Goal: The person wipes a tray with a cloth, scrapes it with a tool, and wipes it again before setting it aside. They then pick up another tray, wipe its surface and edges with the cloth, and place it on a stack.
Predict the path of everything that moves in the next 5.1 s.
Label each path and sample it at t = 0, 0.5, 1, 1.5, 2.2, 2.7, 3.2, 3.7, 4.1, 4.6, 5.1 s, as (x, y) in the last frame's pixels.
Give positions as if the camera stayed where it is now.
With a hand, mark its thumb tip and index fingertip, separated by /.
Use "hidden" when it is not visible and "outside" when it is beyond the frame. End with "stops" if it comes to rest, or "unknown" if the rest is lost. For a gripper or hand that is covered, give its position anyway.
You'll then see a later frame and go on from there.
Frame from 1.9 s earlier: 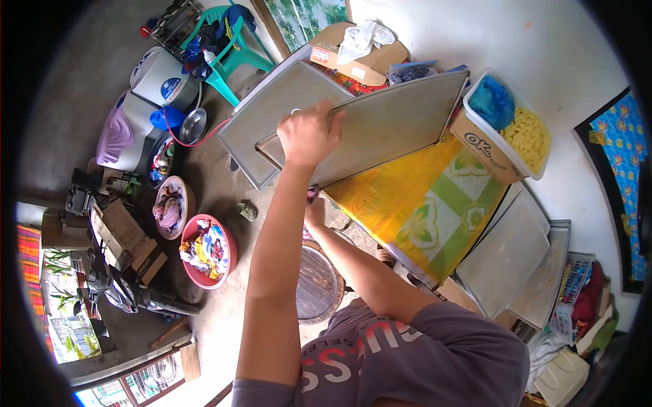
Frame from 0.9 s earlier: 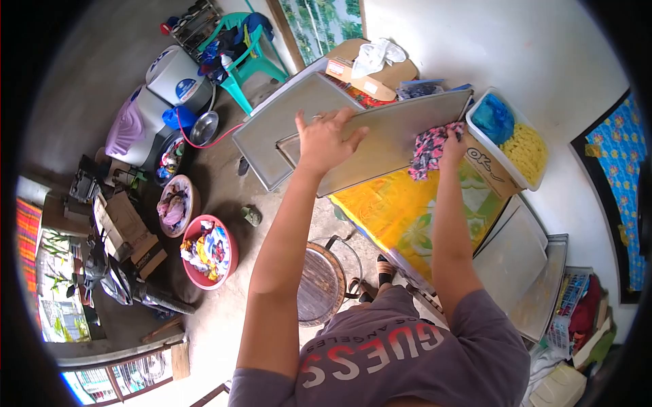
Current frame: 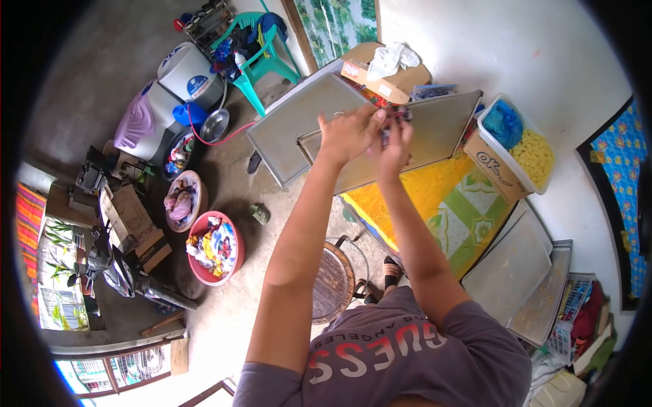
metal baking tray: (410, 140) (396, 136) (394, 134) (392, 138) (409, 141) (426, 159) (412, 148) (402, 144) (414, 167) (416, 210) (396, 211)
pink and black patterned cloth: (392, 120) (362, 162) (355, 191) (347, 240) (370, 210) (483, 151) (356, 169) (294, 178) (383, 235) (473, 249) (456, 222)
left hand: (382, 115)/(372, 118) (369, 114)/(364, 114) (367, 112)/(362, 114) (369, 114)/(362, 117) (374, 126)/(366, 130) (391, 160)/(378, 161) (385, 106)/(376, 119) (385, 125)/(378, 123) (394, 174)/(394, 173) (404, 254)/(403, 251) (394, 267)/(394, 260)
right hand: (376, 129)/(389, 115) (317, 157)/(323, 138) (315, 190)/(315, 176) (333, 218)/(336, 215) (377, 191)/(379, 189) (504, 143)/(516, 135) (355, 155)/(364, 128) (302, 202)/(292, 185) (399, 212)/(398, 202) (496, 239)/(499, 231) (474, 213)/(482, 205)

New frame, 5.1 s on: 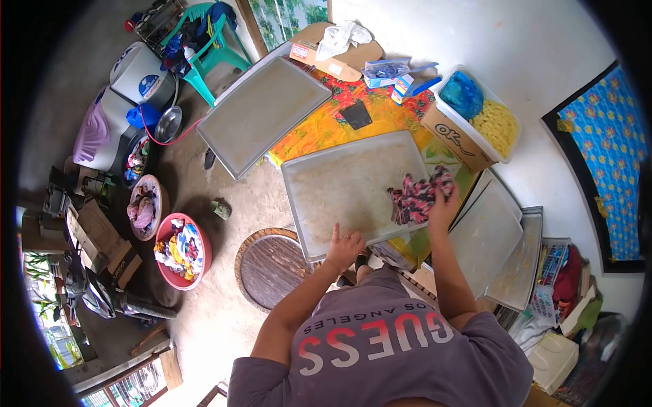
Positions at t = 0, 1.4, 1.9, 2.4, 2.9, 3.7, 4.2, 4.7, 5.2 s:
metal baking tray: (354, 191) (356, 182) (355, 187) (354, 189) (356, 190) (354, 192) (348, 190) (353, 187) (277, 171)
pink and black patterned cloth: (418, 197) (278, 190) (315, 180) (329, 231) (357, 213) (295, 192) (366, 155) (279, 191) (350, 165)
left hand: (359, 248)/(358, 241) (303, 228)/(295, 217) (278, 237)/(301, 239) (278, 235)/(294, 237) (286, 230)/(297, 234) (300, 230)/(287, 214) (284, 225)/(298, 228) (300, 226)/(309, 226) (239, 220)/(245, 220)
right hand: (437, 187)/(445, 178) (279, 199)/(269, 187) (317, 192)/(309, 175) (334, 236)/(333, 219) (355, 229)/(358, 214) (290, 186)/(294, 176) (358, 159)/(366, 145) (283, 197)/(282, 177) (349, 171)/(357, 152)

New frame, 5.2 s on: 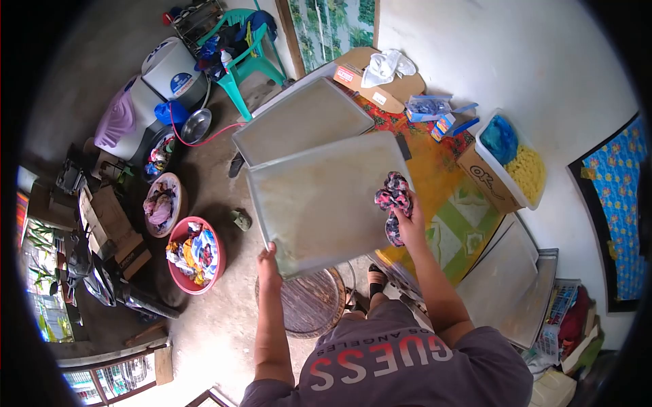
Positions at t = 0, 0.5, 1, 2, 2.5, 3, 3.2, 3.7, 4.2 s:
metal baking tray: (328, 201) (293, 143) (301, 134) (296, 134) (300, 138) (305, 132) stops
pink and black patterned cloth: (394, 201) (357, 219) (372, 221) (352, 113) (309, 100) (249, 160) (282, 172) (356, 198) (382, 203)
left hand: (273, 241)/(278, 241) (244, 180)/(249, 182) (258, 176)/(258, 176) (268, 175)/(249, 173) (270, 177)/(251, 170) (267, 182)/(258, 175) (253, 187)/(259, 189) (281, 232)/(280, 229) (406, 284)/(405, 275)
right hand: (393, 208)/(402, 189) (358, 223)/(363, 202) (370, 221)/(377, 203) (344, 108)/(359, 94) (296, 98)/(304, 89) (252, 150)/(253, 142) (283, 176)/(281, 167) (357, 215)/(364, 194) (445, 245)/(448, 243)

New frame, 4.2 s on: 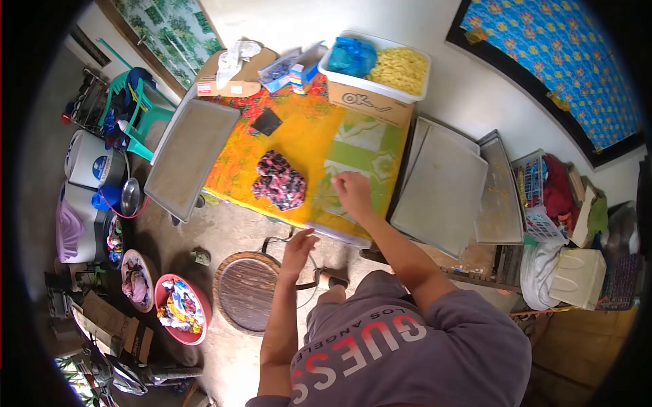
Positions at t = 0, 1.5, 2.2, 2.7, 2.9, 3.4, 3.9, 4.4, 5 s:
pink and black patterned cloth: (279, 181) (279, 181) (279, 181) (279, 181) (279, 181) (250, 170) (228, 163) stops
metal baking tray: (440, 191) (441, 211) (402, 213) (317, 227) (309, 229) (302, 224) (304, 202) stops
dark flat scraper: (267, 122) (267, 122) (267, 122) (267, 122) (267, 122) (267, 122) (257, 125) (278, 131) (334, 143)
left hand: (314, 239)/(314, 231) (419, 229)/(402, 232) (331, 235)/(332, 230) (249, 253)/(255, 249) (243, 251)/(250, 248) (241, 250)/(247, 246) (247, 230)/(253, 227) (251, 232)/(257, 228) (255, 238)/(255, 236)
right hand: (331, 183)/(337, 179) (470, 165)/(475, 169) (460, 177)/(460, 178) (377, 181)/(384, 173) (310, 183)/(315, 164) (245, 167)/(242, 151) (248, 129)/(256, 116) (279, 138)/(289, 115) (333, 138)/(339, 134)

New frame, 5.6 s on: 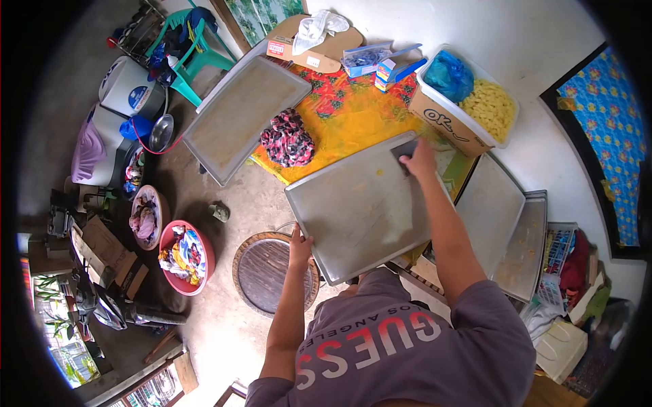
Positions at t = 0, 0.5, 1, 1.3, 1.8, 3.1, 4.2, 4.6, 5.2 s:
metal baking tray: (365, 207) (368, 206) (368, 208) (367, 208) (369, 205) (370, 204) (368, 205) (369, 205) (376, 199)
dark flat scraper: (405, 155) (364, 172) (341, 157) (349, 172) (378, 175) (407, 183) (319, 162) (326, 210) (335, 220)
left hand: (312, 238)/(296, 223) (312, 238)/(298, 222) (311, 239)/(298, 222) (310, 236)/(298, 219) (312, 232)/(300, 215) (311, 233)/(299, 216) (310, 236)/(304, 222) (309, 235)/(307, 223) (315, 227)/(313, 217)
right hand: (402, 159)/(418, 142) (370, 175)/(377, 155) (344, 164)/(342, 143) (351, 182)/(357, 159) (376, 185)/(389, 166) (401, 192)/(420, 176) (322, 173)/(317, 145) (332, 220)/(320, 196) (340, 231)/(341, 206)

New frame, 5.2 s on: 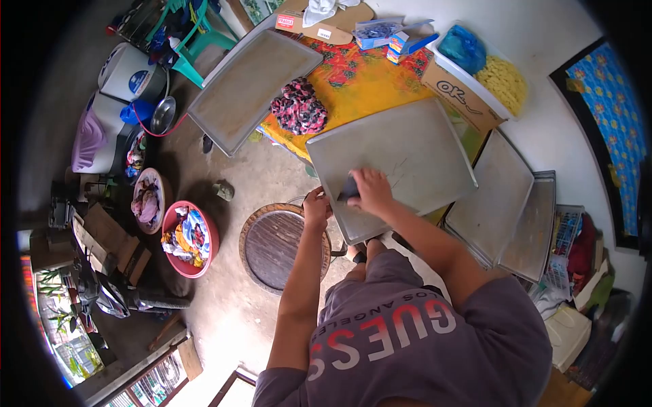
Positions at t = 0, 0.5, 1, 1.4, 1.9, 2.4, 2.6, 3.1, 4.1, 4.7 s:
dark flat scraper: (349, 188) (381, 176) (447, 162) (415, 179) (437, 172) (418, 169) (399, 178) (429, 162) (406, 143) (416, 118)
left hand: (328, 196)/(326, 187) (329, 197)/(327, 187) (336, 209)/(332, 198) (343, 219)/(336, 203) (346, 219)/(337, 205) (347, 218)/(337, 205) (347, 218)/(338, 204) (346, 220)/(336, 206) (330, 223)/(319, 202) (331, 222)/(320, 202)
right hand: (355, 198)/(357, 172) (375, 186)/(391, 163) (436, 169)/(459, 155) (417, 190)/(436, 168) (429, 180)/(449, 164) (411, 181)/(427, 161) (397, 190)/(413, 167) (419, 175)/(442, 158) (409, 150)/(423, 131) (409, 128)/(426, 110)

